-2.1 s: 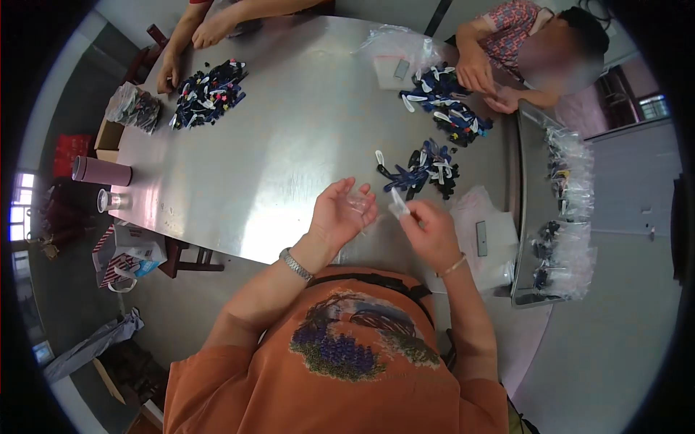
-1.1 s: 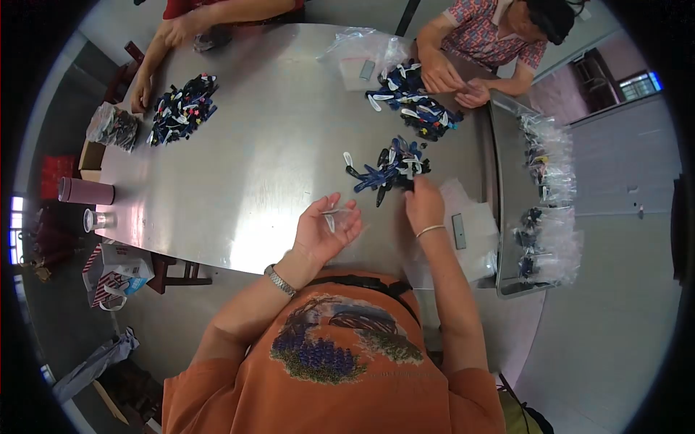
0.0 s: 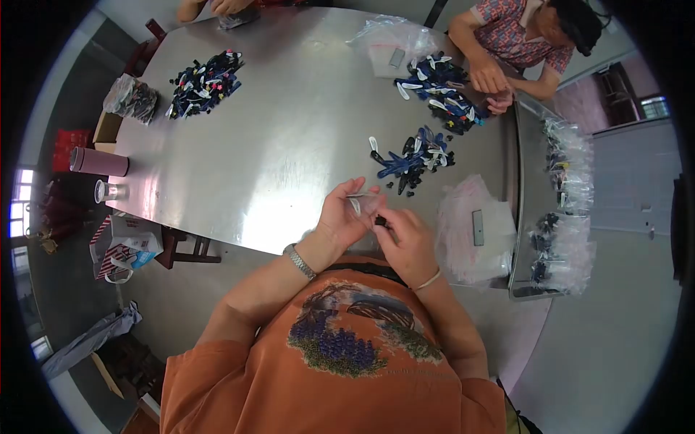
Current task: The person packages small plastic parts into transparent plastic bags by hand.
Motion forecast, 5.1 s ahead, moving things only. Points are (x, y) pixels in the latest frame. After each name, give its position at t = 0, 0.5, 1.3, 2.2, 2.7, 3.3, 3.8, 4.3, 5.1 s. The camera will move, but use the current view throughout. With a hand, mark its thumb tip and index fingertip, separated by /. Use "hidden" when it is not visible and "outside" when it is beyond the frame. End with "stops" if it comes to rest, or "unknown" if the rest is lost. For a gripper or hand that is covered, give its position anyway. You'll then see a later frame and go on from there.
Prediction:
small transparent plastic bag: (364, 206) (373, 215) (390, 203) (545, 255) (554, 234) hidden hidden hidden hidden
small transparent plastic bag: hidden hidden hidden hidden hidden hidden hidden (493, 215) (411, 182)
bunch of white and dark hair clips: (356, 205) (364, 214) (382, 196) hidden hidden hidden hidden hidden hidden
left hand: (353, 180)/(362, 181) (356, 187)/(372, 188) (363, 190)/(374, 188) (361, 198)/(367, 192) (361, 198)/(367, 193) (368, 201)/(373, 196) (359, 200)/(368, 196) (360, 201)/(369, 196) (404, 174)/(401, 179)
right hand: (381, 227)/(381, 212) (391, 221)/(398, 203) (405, 219)/(411, 204) (529, 266)/(534, 259) (536, 243)/(545, 233) (534, 243)/(536, 236) (481, 209)/(483, 206) (500, 219)/(502, 217) (422, 215)/(443, 189)

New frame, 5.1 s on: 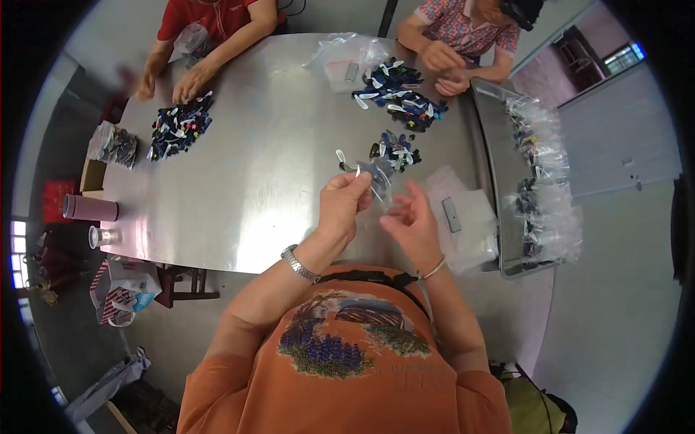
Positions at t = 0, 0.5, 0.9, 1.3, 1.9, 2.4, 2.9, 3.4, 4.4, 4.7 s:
small transparent plastic bag: (376, 182) (367, 191) (362, 190) (351, 199) (344, 216) (341, 214) (323, 210) (322, 206) (315, 203) (310, 201)
bunch of blue hair clips: hidden hidden hidden hidden hidden (357, 176) (354, 180) (360, 178) (307, 206) (303, 205)
left hand: (368, 176)/(366, 181) (349, 172)/(355, 176) (350, 177)/(351, 183) (341, 180)/(351, 178) (333, 192)/(340, 191) (330, 191)/(334, 192) (308, 189)/(311, 188) (309, 186)/(312, 185) (303, 188)/(307, 187) (299, 187)/(303, 186)
right hand: (392, 211)/(408, 183) (381, 208)/(386, 194) (382, 205)/(388, 181) (360, 216)/(359, 207) (356, 218)/(355, 212) (353, 213)/(353, 207) (360, 181)/(362, 177) (365, 185)/(366, 179) (362, 211)/(364, 201) (349, 226)/(348, 223)

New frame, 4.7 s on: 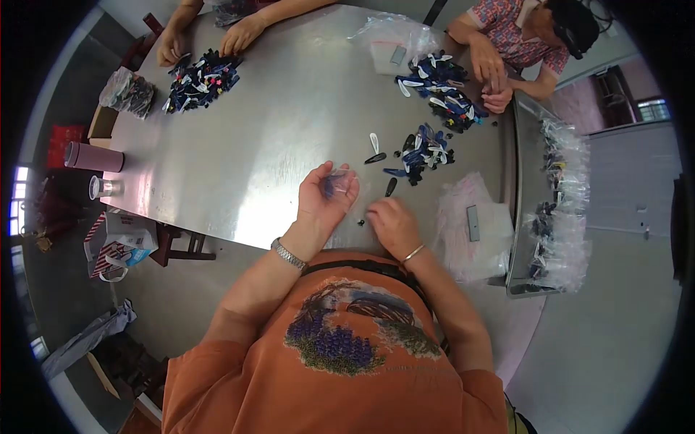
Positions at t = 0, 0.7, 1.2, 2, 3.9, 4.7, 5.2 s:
small transparent plastic bag: (337, 183) (341, 188) (349, 194) (355, 197) hidden (379, 202) (375, 201)
bunch of blue hair clips: (328, 186) (334, 187) (341, 195) (347, 197) hidden (372, 197) (369, 198)
left hand: (327, 167)/(332, 165) (330, 169)/(337, 168) (338, 176)/(346, 175) (348, 176)/(354, 177) unknown
right hand: (373, 217)/(372, 213) (389, 205)/(392, 197) (402, 188)/(404, 178) (414, 185)/(417, 181) unknown

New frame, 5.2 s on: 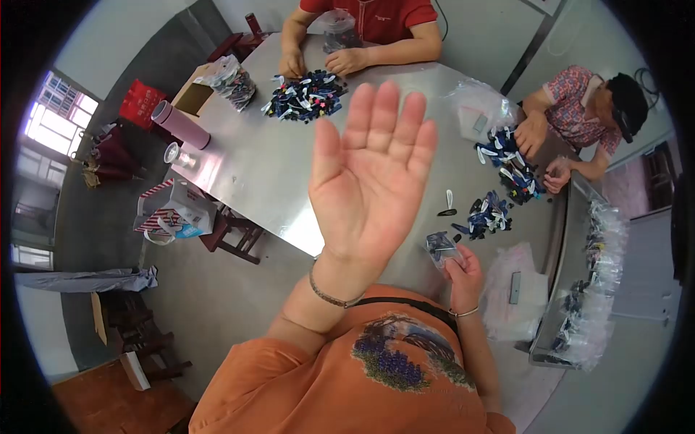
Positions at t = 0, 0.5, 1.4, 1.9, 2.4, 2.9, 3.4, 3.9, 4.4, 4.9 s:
small transparent plastic bag: (442, 248) (489, 249) (580, 324) hidden hidden hidden hidden hidden hidden hidden
small transparent plastic bag: hidden hidden hidden hidden (545, 288) (491, 261) (479, 262) (452, 246) (441, 257) (434, 256)
bunch of blue hair clips: (438, 244) (487, 244) hidden hidden hidden hidden hidden hidden hidden hidden
right hand: (448, 260)/(455, 245) (491, 267)/(501, 252) (577, 333)/(586, 323) (528, 293)/(532, 293) (547, 300)/(550, 296) (506, 274)/(511, 257) (487, 274)/(493, 259) (477, 269)/(480, 264) (453, 268)/(452, 266) (447, 263)/(450, 251)

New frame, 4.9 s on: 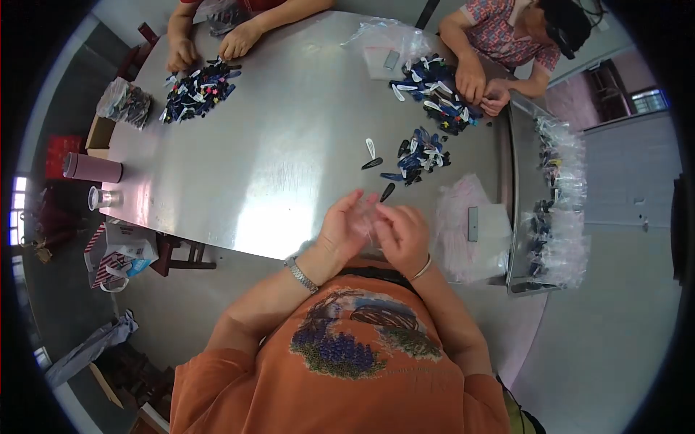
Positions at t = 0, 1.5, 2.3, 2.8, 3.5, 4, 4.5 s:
small transparent plastic bag: (364, 218) (332, 208) (340, 201) (347, 193) (367, 215) stops
blue snap hair clip: (392, 177) hidden (364, 213) (336, 193) hidden hidden hidden
black snap hair clip: (388, 192) hidden (364, 214) hidden hidden hidden hidden
left hand: (355, 192)/(363, 193) (318, 179)/(326, 177) (318, 176)/(326, 176) (319, 177)/(333, 177) (352, 191)/(359, 191) stops
right hand: (380, 223)/(380, 209) (367, 166)/(374, 163) (372, 215)/(377, 214) (391, 196)/(393, 184) (418, 175)/(423, 161) (419, 180)/(421, 172) (420, 178)/(421, 173)

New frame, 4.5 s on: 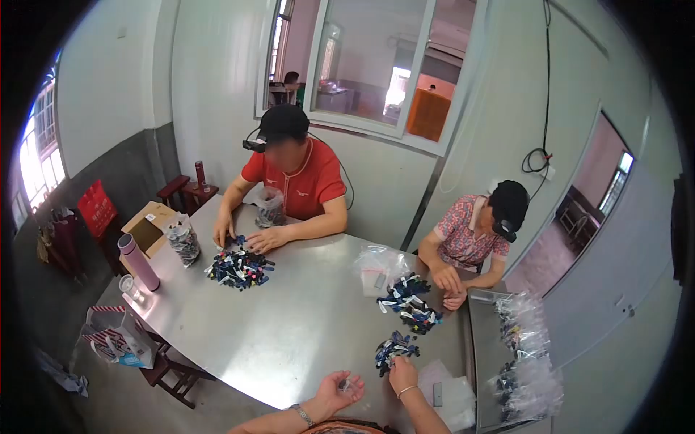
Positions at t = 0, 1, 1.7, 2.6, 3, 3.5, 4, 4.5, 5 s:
small transparent plastic bag: (350, 387) (340, 382) (347, 381) (343, 377) (346, 380) (364, 376) (450, 376) (511, 382) hidden
left hand: (345, 373)/(349, 374) (334, 367)/(339, 367) (335, 366)/(345, 368) (333, 362)/(342, 364) (335, 364)/(344, 366) (349, 370)/(354, 369) (346, 372)/(348, 369) (339, 376)/(342, 373) (341, 377)/(345, 373)
right hand: (394, 365)/(395, 362) (396, 370)/(398, 369) (384, 374)/(385, 368) (388, 371)/(390, 363) (368, 379)/(371, 368) (378, 385)/(388, 371) (457, 381)/(466, 370) (517, 385)/(523, 378) (500, 391)/(500, 385)

